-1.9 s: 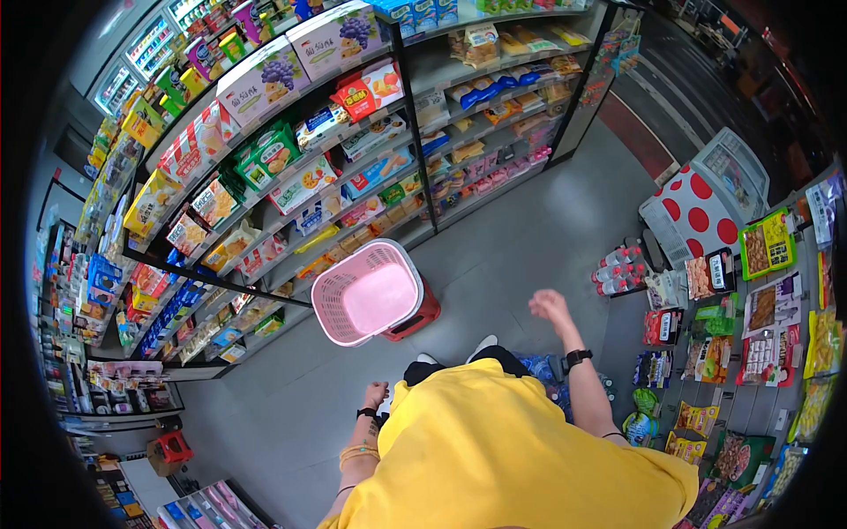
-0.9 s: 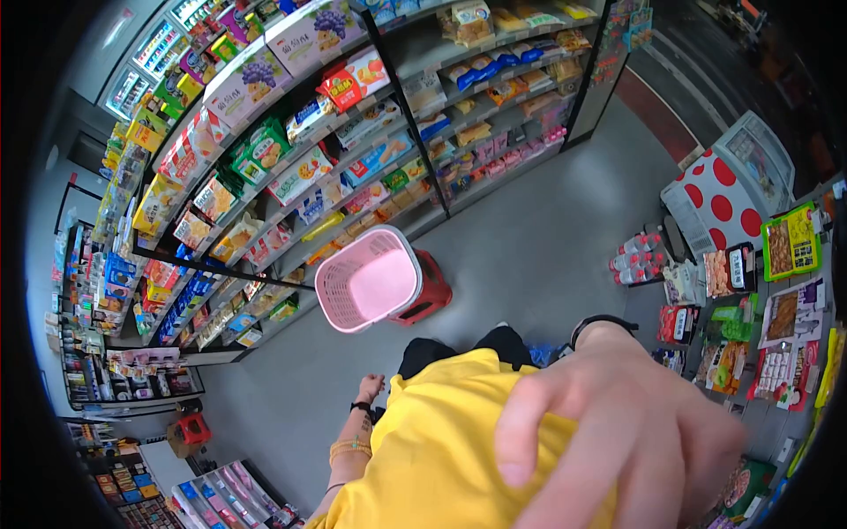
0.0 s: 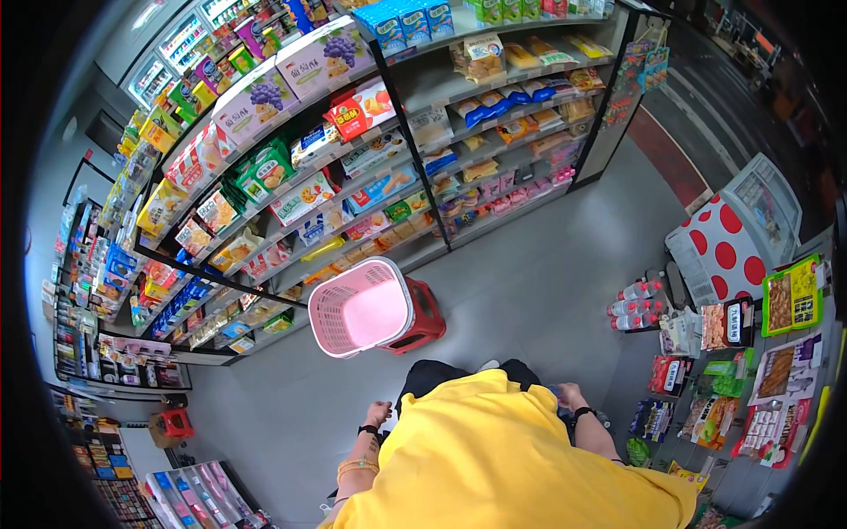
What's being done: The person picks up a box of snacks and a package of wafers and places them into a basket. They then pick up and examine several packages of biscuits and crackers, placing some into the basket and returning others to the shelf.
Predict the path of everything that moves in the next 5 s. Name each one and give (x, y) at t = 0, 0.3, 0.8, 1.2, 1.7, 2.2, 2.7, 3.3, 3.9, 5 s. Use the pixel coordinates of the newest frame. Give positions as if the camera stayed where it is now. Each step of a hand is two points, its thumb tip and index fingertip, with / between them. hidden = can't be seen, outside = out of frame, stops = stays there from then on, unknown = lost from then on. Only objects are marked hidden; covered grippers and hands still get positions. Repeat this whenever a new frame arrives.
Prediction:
left hand: (391, 401)/(391, 406) (397, 382)/(395, 387) (396, 389)/(395, 393) (394, 388)/(393, 393) (401, 381)/(400, 385) (405, 379)/(404, 383) (405, 376)/(403, 381) (403, 380)/(401, 384) (404, 378)/(403, 383) (364, 434)/(367, 440)
right hand: (558, 384)/(557, 386) (556, 362)/(555, 362) (552, 371)/(552, 371) (550, 359)/(549, 359) (552, 359)/(552, 359) (554, 355)/(555, 356) (556, 358)/(556, 359) (552, 354)/(553, 354) (554, 353)/(554, 353) (490, 342)/(489, 342)

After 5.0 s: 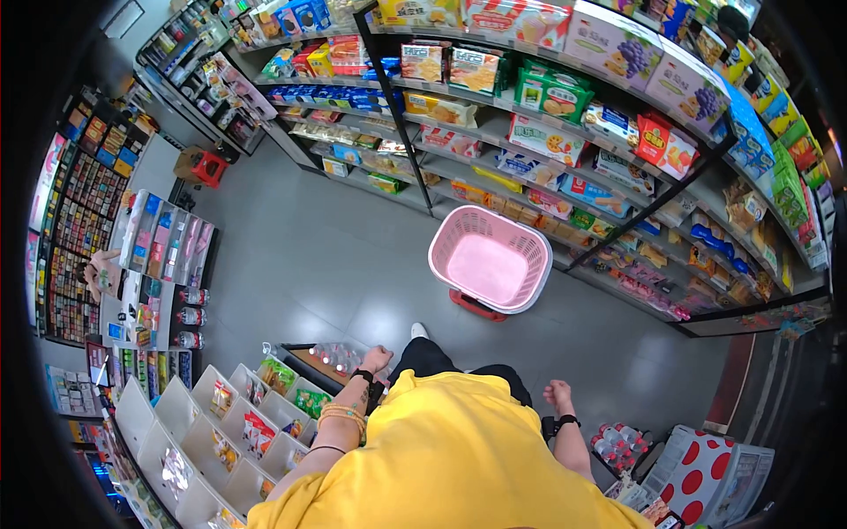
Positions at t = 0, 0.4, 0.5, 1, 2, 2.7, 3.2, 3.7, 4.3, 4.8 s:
pair of red biscuit packs: (422, 62) (422, 62) (422, 62) (422, 62) (424, 61) (427, 65) (424, 59) (417, 55) (412, 124) (449, 196)
left hand: (392, 353)/(387, 356) (364, 316)/(361, 316) (362, 311)/(358, 310) (371, 289)/(369, 285) (414, 56)/(397, 39) (416, 58)/(412, 41) (405, 64)/(407, 37) (400, 59)/(397, 37) (383, 117)/(404, 90) (420, 94)/(427, 93)
right hand: (553, 382)/(551, 381) (512, 387)/(510, 388) (506, 388)/(505, 389) (512, 340)/(512, 342) (482, 305)/(483, 309) (471, 300)/(473, 303) (474, 300)/(475, 303) (479, 291)/(480, 293) (397, 148)/(450, 113) (441, 186)/(456, 178)

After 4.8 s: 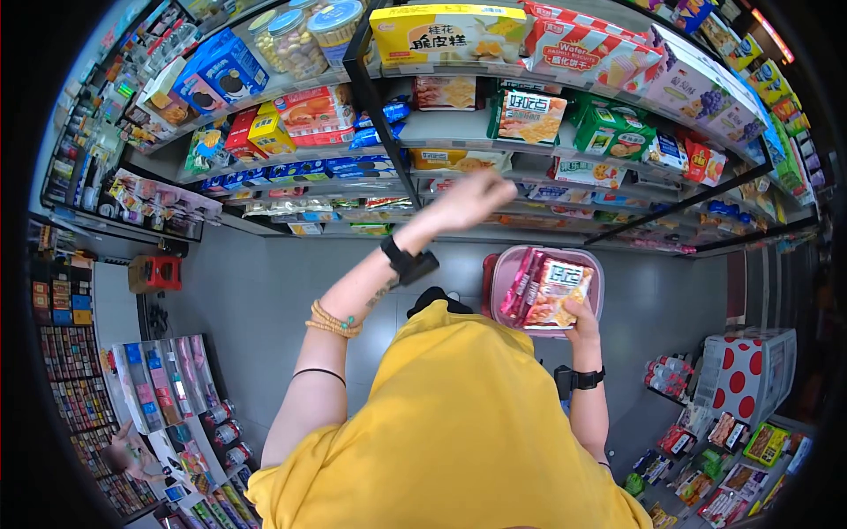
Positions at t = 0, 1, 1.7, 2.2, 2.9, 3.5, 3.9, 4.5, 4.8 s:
pair of red biscuit packs: (549, 291) (590, 337) (590, 324) (589, 302) (570, 295) (558, 305) (558, 307) (539, 288) (525, 277)
single red biscuit pack: (445, 93) (452, 92) (464, 113) (528, 225) (544, 262) (530, 274) (539, 291) hidden hidden
left hand: (510, 193)/(495, 174) (443, 88)/(427, 64) (444, 133)/(439, 115) (505, 206)/(496, 187) (536, 258)/(543, 236) (533, 296)/(542, 255) (435, 268)/(426, 262) (393, 396)/(391, 400) (417, 424)/(416, 429)
right hand: (564, 304)/(560, 277) (601, 355)/(602, 330) (603, 344)/(603, 316) (608, 323)/(606, 284) (588, 305)/(580, 280) (572, 315)/(565, 295) (568, 313)/(564, 304) (545, 290)/(551, 283) (529, 278)/(534, 269)

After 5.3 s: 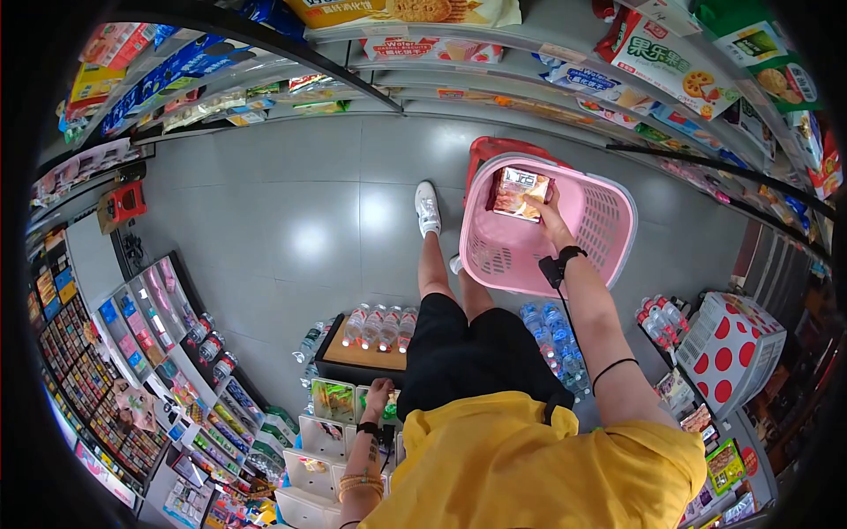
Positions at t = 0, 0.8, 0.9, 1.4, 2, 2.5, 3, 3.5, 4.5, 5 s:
stack of green biscuit packs: outside outside outside outside hidden hidden hidden hidden (822, 228) (680, 518)
left hand: (389, 380)/(389, 380) (381, 301)/(373, 283) (382, 280)/(369, 246) unknown
right hand: (525, 197)/(543, 184) (550, 238)/(546, 244) (558, 258)/(552, 271) (562, 335)/(557, 335) (540, 333)/(537, 329) (547, 336)/(544, 332) (557, 324)/(554, 320) (571, 322)/(570, 313) (729, 335)/(692, 256) unknown

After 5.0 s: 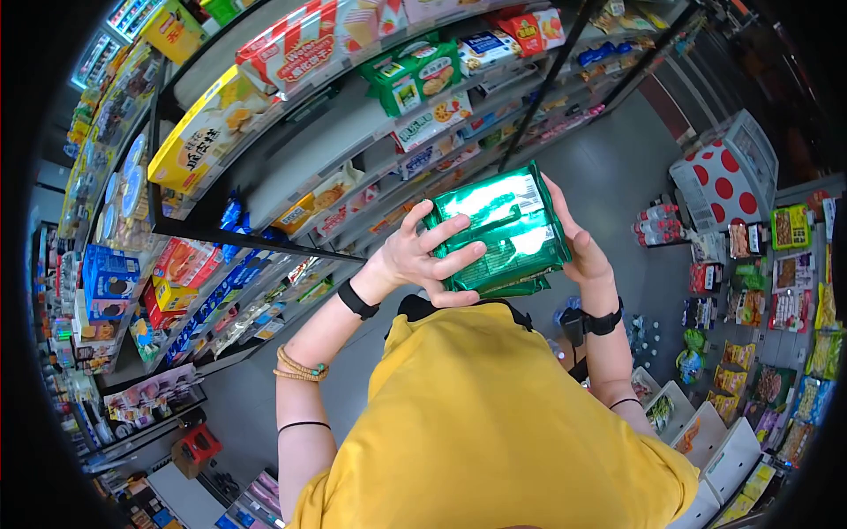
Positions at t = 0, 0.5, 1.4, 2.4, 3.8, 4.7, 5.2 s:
stack of green biscuit packs: (498, 231) (540, 239) (543, 236) (543, 226) (563, 254) (554, 203) (578, 202)
left hand: (473, 272)/(478, 291) (498, 272)/(494, 291) (514, 248)/(526, 209) (486, 268)/(505, 195) (529, 292)/(536, 208) (543, 246)/(569, 273) (577, 297)/(587, 216)
right hand: (592, 233)/(534, 176) (598, 279)/(588, 197) (601, 228)/(575, 202) (607, 251)/(587, 202) (572, 297)/(637, 198) (622, 282)/(580, 221) (602, 264)/(574, 217)

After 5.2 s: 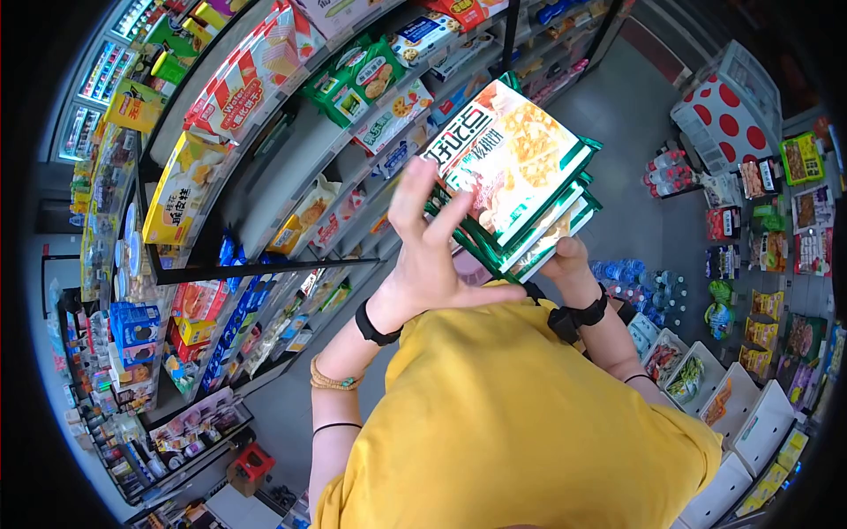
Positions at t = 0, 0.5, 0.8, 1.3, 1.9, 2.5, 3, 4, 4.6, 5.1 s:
stack of green biscuit packs: (510, 179) (514, 182) (509, 187) (488, 194) (473, 191) (477, 187) (471, 188) (450, 208) (413, 247) (496, 232)
left hand: (518, 286)/(485, 202) (527, 269)/(477, 187) (517, 266)/(469, 203) (481, 285)/(426, 203) (476, 299)/(399, 188) (480, 293)/(406, 179) (480, 302)/(410, 194) (368, 266)/(379, 202) (413, 266)/(387, 235) (481, 238)/(460, 214)
right hand: (556, 241)/(523, 192) (556, 262)/(519, 201) (550, 272)/(517, 216) (537, 278)/(510, 222) (543, 277)/(508, 213) (575, 276)/(509, 200) (554, 264)/(506, 200) (516, 268)/(482, 202) (471, 257)/(444, 191) (513, 239)/(504, 205)

